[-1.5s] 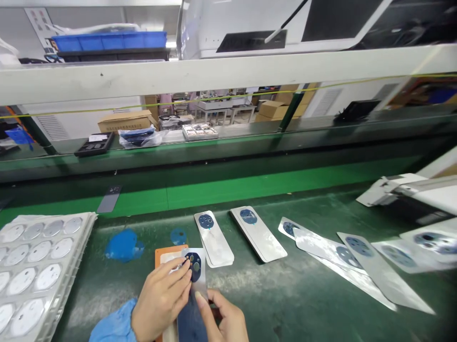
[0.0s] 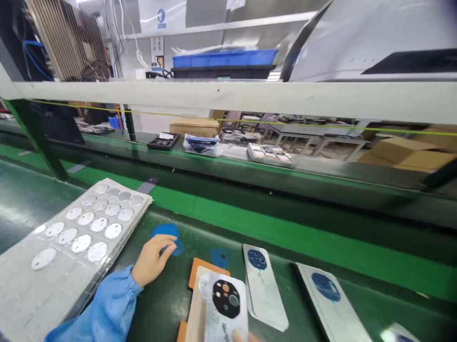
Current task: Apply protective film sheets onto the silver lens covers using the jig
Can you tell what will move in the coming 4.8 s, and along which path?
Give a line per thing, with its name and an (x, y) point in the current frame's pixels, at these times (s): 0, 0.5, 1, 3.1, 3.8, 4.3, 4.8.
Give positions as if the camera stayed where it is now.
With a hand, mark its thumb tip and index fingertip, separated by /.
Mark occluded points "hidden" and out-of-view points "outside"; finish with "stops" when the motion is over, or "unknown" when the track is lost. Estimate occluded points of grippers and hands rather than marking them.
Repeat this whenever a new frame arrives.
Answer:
marbled silver phone back cover: hidden (249, 319) (217, 322) hidden hidden hidden hidden
round silver lens cover: hidden hidden hidden (30, 281) (44, 272) (208, 290) (214, 287)
left hand: (174, 247)/(177, 250) (211, 265)/(212, 282) (199, 270)/(210, 261) (100, 290)/(106, 298) (56, 267)/(54, 265) (202, 289)/(207, 281) (208, 295)/(220, 286)

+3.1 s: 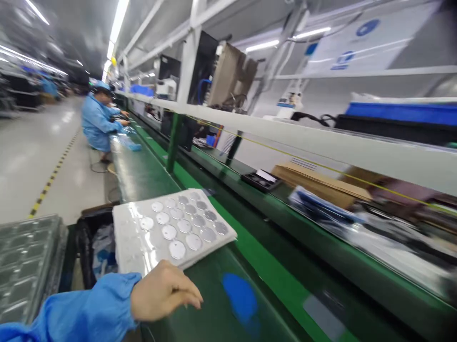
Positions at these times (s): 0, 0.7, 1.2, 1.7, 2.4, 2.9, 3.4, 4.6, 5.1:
round silver lens cover: (146, 223) (152, 222) outside outside outside outside outside outside hidden
left hand: (181, 273)/(180, 284) (154, 223)/(153, 220) outside outside outside outside outside outside outside

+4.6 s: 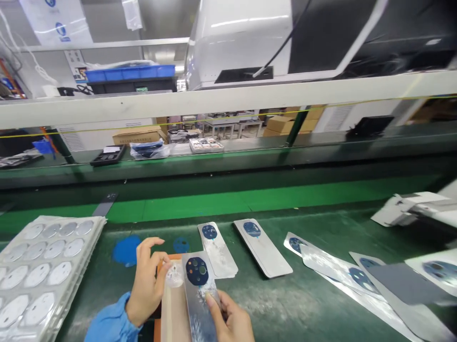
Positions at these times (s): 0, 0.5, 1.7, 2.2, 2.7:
marbled silver phone back cover: (201, 298) (191, 302) (189, 307) stops
left hand: (169, 264)/(173, 269) (181, 281)/(186, 289) (188, 287)/(177, 253) (184, 289)/(191, 282) (182, 288)/(187, 288)
right hand: (204, 294)/(198, 294) (195, 299)/(191, 301) (195, 301)/(191, 300) (195, 300)/(190, 299) (195, 302)/(190, 303)

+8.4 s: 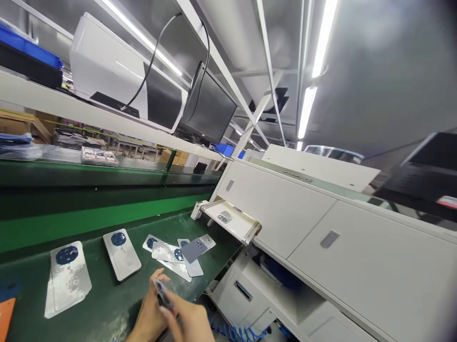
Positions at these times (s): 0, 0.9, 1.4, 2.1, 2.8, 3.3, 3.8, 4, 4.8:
marbled silver phone back cover: (164, 295) (166, 290) (168, 307) (164, 302) (160, 304) hidden hidden hidden hidden
phone back cover with dark gray inside: (193, 250) (197, 253) (187, 295) hidden hidden hidden hidden hidden hidden
silver phone back cover with blue circle: (191, 261) (191, 261) (191, 261) (191, 260) (176, 291) (172, 300) (187, 294) (183, 285) (184, 263)
silver phone back cover with blue circle: (169, 253) (169, 253) (169, 253) (169, 253) (169, 253) (169, 253) (175, 250) (174, 248) (176, 244)
left hand: (170, 298)/(166, 273) (164, 274)/(175, 270) (164, 271)/(179, 281) (161, 268)/(175, 274) (152, 268)/(172, 277) (174, 268)/(178, 278) (173, 263)/(172, 241) (171, 263)/(171, 241) (180, 240)/(176, 241)
right hand: (169, 307)/(164, 285) (204, 243)/(207, 243) (191, 268)/(185, 253) (194, 260)/(199, 258) (175, 282)/(175, 276) (177, 299)/(171, 294) (193, 294)/(187, 292) (190, 279)/(182, 277) (191, 260)/(181, 256)

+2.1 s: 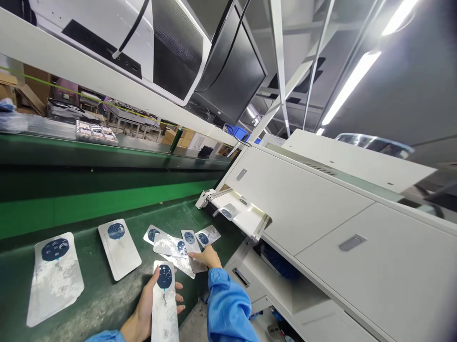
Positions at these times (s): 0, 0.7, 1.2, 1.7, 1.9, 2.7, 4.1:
silver phone back cover with blue circle: (193, 250) (179, 291) (174, 301) (191, 293) (187, 284) (187, 260) hidden
silver phone back cover with blue circle: (171, 245) (171, 245) (171, 245) (177, 241) (176, 239) (179, 236) hidden
left hand: (162, 266)/(177, 271) (152, 265)/(174, 275) (176, 267)/(181, 274) (174, 256)/(173, 231) (173, 255)/(172, 231) (183, 233)/(178, 233) (162, 264)/(154, 262)
right hand: (197, 251)/(202, 249) (179, 285)/(177, 273) (180, 305)/(173, 294) (198, 296)/(189, 289) (195, 280)/(185, 274) (196, 259)/(184, 250) (177, 263)/(180, 256)

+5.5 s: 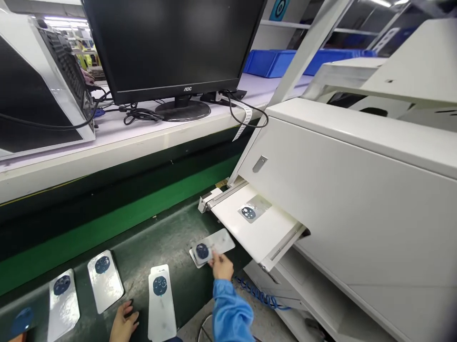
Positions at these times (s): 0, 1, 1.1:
silver phone back cover with blue circle: (201, 256) (170, 298) (167, 289)
silver phone back cover with blue circle: (214, 246) (180, 296) (165, 307)
left hand: (136, 309)/(132, 301) (150, 308)/(146, 302) (153, 303)/(150, 297)
right hand: (212, 247)/(212, 253) (181, 306)/(181, 310) (173, 317)/(173, 327)

